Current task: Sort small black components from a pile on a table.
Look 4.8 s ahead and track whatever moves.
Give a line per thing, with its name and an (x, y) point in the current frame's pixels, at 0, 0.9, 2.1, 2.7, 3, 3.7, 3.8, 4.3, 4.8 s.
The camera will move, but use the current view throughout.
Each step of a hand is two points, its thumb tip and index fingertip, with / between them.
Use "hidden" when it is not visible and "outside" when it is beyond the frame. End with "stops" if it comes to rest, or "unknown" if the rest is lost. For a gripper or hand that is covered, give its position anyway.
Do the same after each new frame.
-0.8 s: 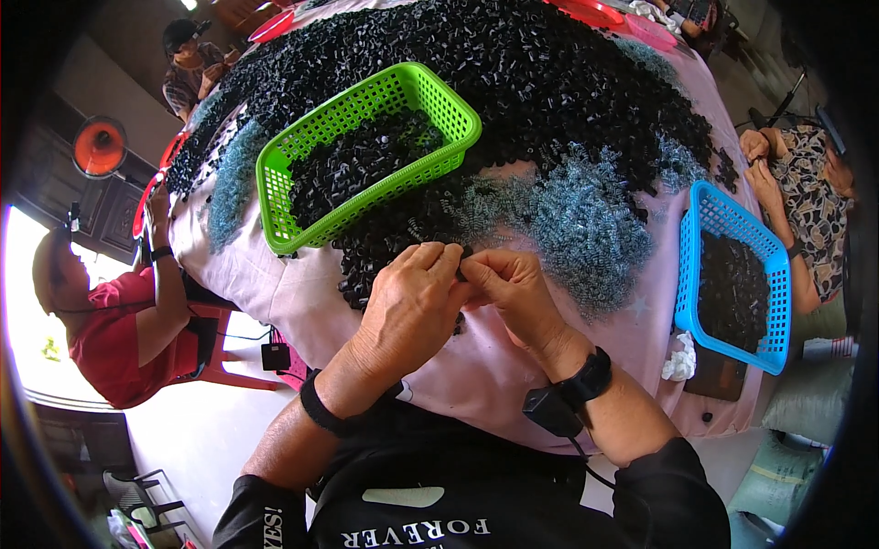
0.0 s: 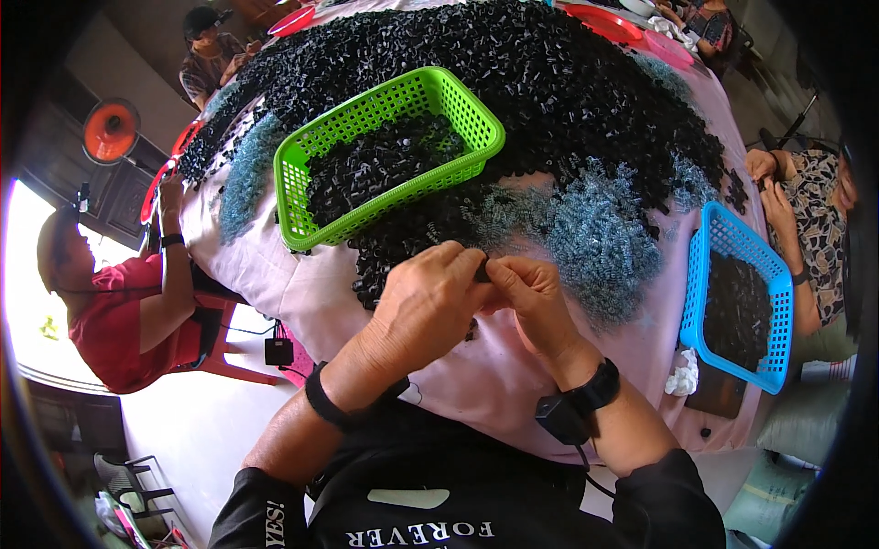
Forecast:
small black plastic component: hidden hidden (539, 233) (545, 228) (546, 228) (504, 243) (499, 247) (475, 265) (465, 268)
left hand: (480, 287)/(479, 263) (452, 264)/(458, 246) (462, 293)/(470, 288) (489, 284)/(487, 278) (482, 279)/(487, 267) (448, 254)/(452, 244) (447, 254)/(450, 244) (460, 262)/(458, 248) (461, 267)/(461, 252)
right hand: (490, 263)/(473, 280) (515, 241)/(504, 240) (536, 236)/(536, 225) (543, 231)/(541, 218) (543, 231)/(541, 217) (499, 250)/(495, 234) (494, 253)/(490, 239) (475, 273)/(466, 254) (470, 283)/(464, 267)

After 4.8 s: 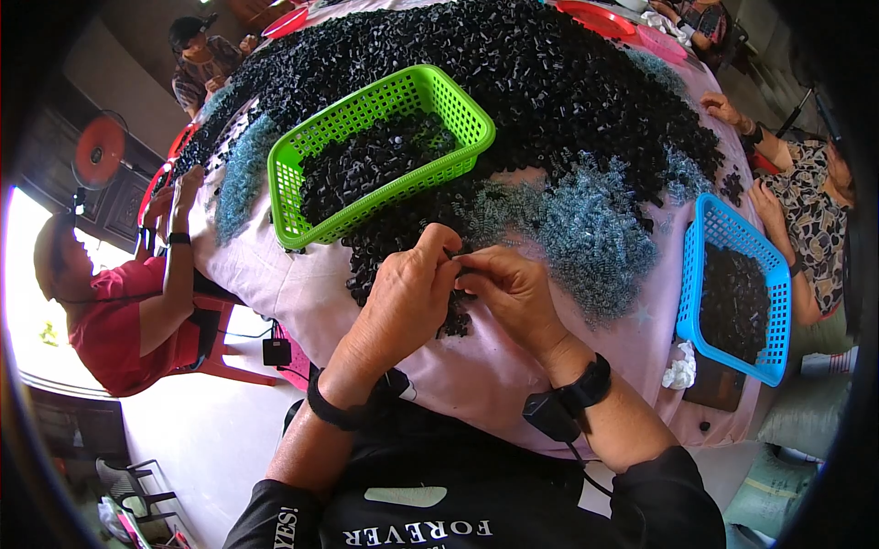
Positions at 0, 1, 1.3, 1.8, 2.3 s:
small black plastic component: hidden (494, 240) (520, 234) (491, 250) (509, 240)
left hand: (454, 263)/(453, 248) (410, 236)/(408, 234) (413, 241)/(416, 238) (423, 244)/(429, 239) (451, 250)/(456, 236)
right hand: (463, 279)/(457, 263) (491, 246)/(487, 239) (512, 236)/(508, 232) (487, 252)/(485, 249) (501, 242)/(497, 240)

